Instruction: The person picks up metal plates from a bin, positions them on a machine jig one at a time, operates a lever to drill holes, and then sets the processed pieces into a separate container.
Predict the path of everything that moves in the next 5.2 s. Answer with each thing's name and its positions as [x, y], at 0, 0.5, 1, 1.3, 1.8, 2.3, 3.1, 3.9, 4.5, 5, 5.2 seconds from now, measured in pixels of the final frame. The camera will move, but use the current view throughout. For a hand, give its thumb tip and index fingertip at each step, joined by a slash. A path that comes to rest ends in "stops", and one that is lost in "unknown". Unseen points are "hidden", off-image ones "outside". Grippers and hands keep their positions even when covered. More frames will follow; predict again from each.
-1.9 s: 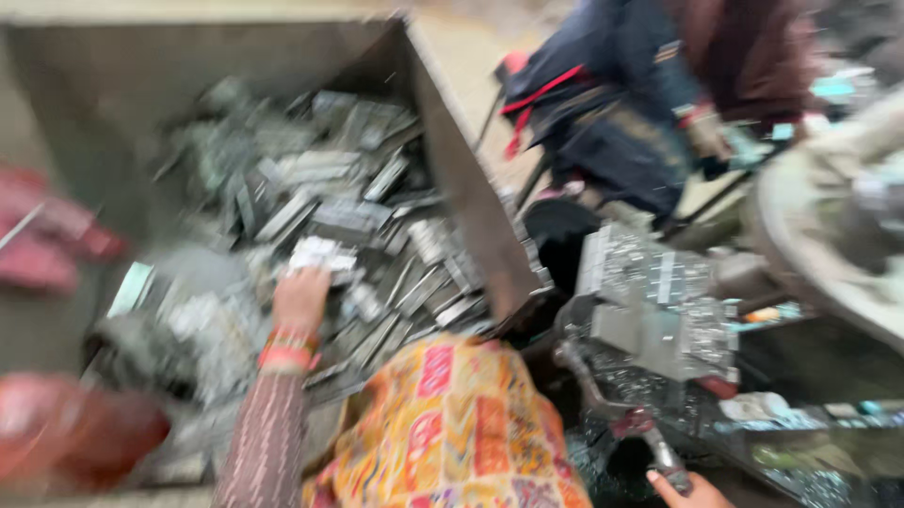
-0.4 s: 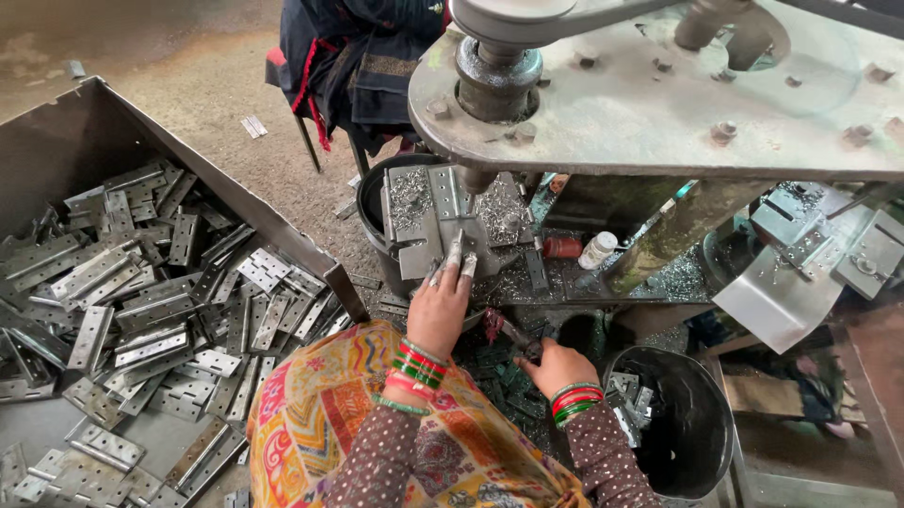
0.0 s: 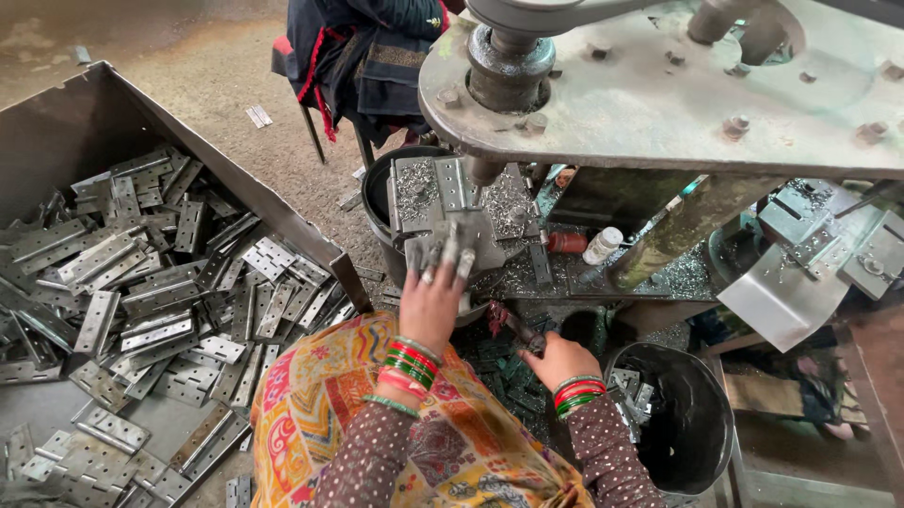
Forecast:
steel hinge plate: [460, 241] [468, 237] [461, 226] [457, 221] [455, 210] [453, 192] [450, 186] [446, 232] [447, 237] [463, 231] [463, 229]
steel hinge plate: [456, 185] [456, 185] [456, 176] [453, 172] [452, 162] [452, 156] hidden hidden hidden hidden hidden
drill press lever handle: [527, 336] [524, 334] [522, 341] [516, 348] [520, 351] [520, 354] [522, 346] [522, 334] [520, 342] stops
left hand: [456, 282]/[465, 252] [481, 280]/[469, 267] [468, 254]/[460, 245] [469, 253]/[460, 249] [464, 238]/[459, 236] [462, 234]/[458, 232] [462, 226]/[458, 230] [475, 245]/[465, 236] [451, 277]/[444, 270] [476, 260]/[463, 248] [474, 261]/[464, 251]
right hand: [520, 353]/[548, 352] [518, 352]/[547, 348] [517, 356]/[541, 357] [509, 364]/[531, 362] [512, 363]/[536, 361] [512, 368]/[534, 366] [516, 365]/[535, 364] [515, 354]/[543, 353] stops

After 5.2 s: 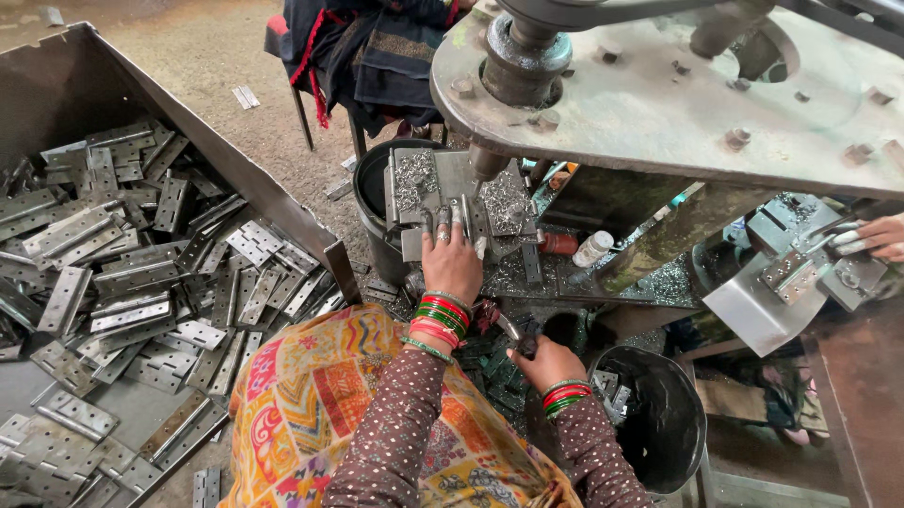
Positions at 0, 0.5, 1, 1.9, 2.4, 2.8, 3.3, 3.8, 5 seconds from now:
steel hinge plate: [465, 220] [458, 217] [459, 215] [456, 185] [454, 172] stops
steel hinge plate: hidden hidden hidden hidden hidden hidden [116, 317] [157, 367] [477, 227]
drill press lever handle: [518, 336] [512, 334] [515, 340] [507, 350] [508, 348] [522, 333] [536, 325] [536, 324] [526, 333]
left hand: [473, 253]/[463, 242] [469, 247]/[458, 235] [470, 246]/[459, 236] [467, 227]/[455, 224] [470, 221]/[461, 224] [392, 265]/[390, 250] [111, 324]/[109, 313] [166, 372]/[170, 362] [490, 275]/[480, 262]
right hand: [510, 353]/[535, 352] [507, 351]/[529, 352] [507, 358]/[525, 355] [499, 361]/[523, 357] [499, 359]/[520, 358] [515, 346]/[533, 344] [526, 341]/[546, 346] [530, 342]/[550, 331] [520, 351]/[543, 335]

